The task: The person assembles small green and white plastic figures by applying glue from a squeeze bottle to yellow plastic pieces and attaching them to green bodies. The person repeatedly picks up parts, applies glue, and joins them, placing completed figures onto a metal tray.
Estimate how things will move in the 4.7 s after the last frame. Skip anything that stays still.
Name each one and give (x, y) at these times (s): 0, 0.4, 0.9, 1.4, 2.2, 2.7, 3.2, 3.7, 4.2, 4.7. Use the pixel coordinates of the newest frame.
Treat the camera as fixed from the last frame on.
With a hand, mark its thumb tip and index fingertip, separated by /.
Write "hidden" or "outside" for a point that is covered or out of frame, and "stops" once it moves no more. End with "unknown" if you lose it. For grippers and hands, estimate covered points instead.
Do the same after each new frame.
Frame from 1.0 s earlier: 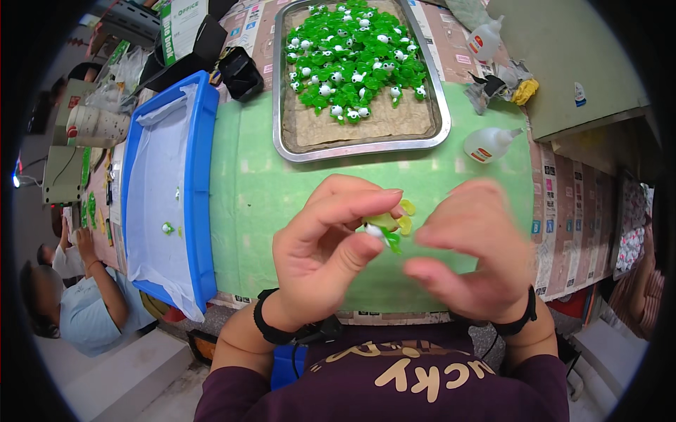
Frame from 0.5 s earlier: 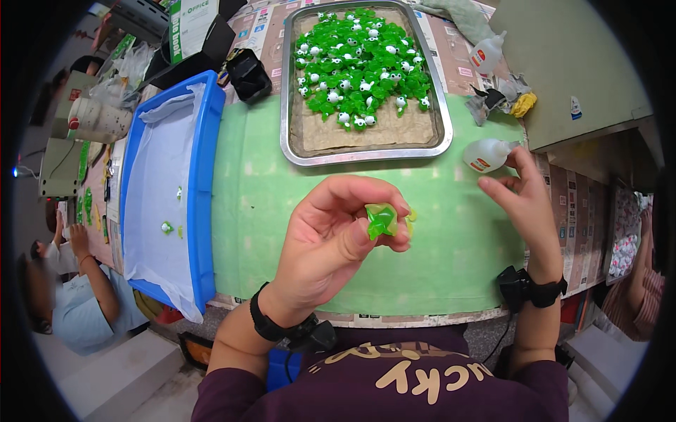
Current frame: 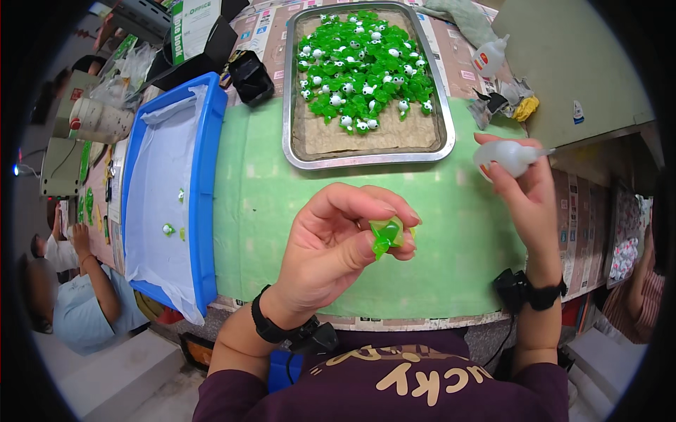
translucent glue squeeze bottle: (507, 158) (536, 237) (522, 261) (519, 259) (518, 143) (495, 148) (496, 150) (508, 147) (525, 155) (558, 163)
green and white figure with yellow piece: (386, 235) (391, 228) (393, 225) (390, 223) (377, 237) (355, 202) (225, 254) (175, 276) stops
small yellow plastic piece: (407, 218) (407, 218) (407, 218) (407, 218) (407, 218) (407, 218) (407, 218) (409, 211) (412, 203) (414, 194)
left hand: (378, 259)/(378, 210) (376, 242)/(374, 207) (387, 245)/(374, 203) (382, 242)/(375, 202) (375, 255)/(366, 208) (339, 218)/(348, 172) (167, 246)/(162, 235) (408, 244)/(411, 235) (406, 238)/(415, 227) (411, 188)/(420, 175)
right hand: (491, 166)/(496, 140) (536, 267)/(560, 173) (477, 301)/(539, 223) (480, 291)/(540, 220) (511, 148)/(532, 123) (484, 153)/(499, 123) (478, 156)/(492, 124) (490, 147)/(497, 130) (503, 163)/(518, 139) (572, 162)/(539, 126)

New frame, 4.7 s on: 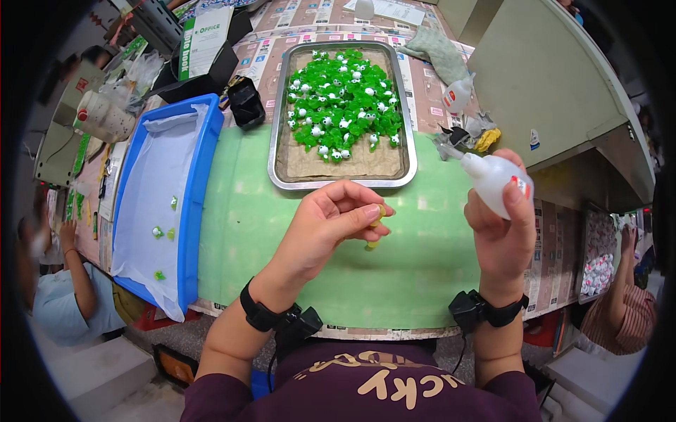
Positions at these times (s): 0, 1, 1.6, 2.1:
translucent glue squeeze bottle: (499, 183) (472, 226) (468, 226) (466, 227)
small yellow plastic piece: (377, 214) (388, 238) stops
left hand: (372, 207)/(382, 197) (388, 252)/(399, 220) stops
right hand: (513, 181)/(489, 154) (468, 229)/(473, 196) (461, 229)/(469, 194) (457, 232)/(468, 194)

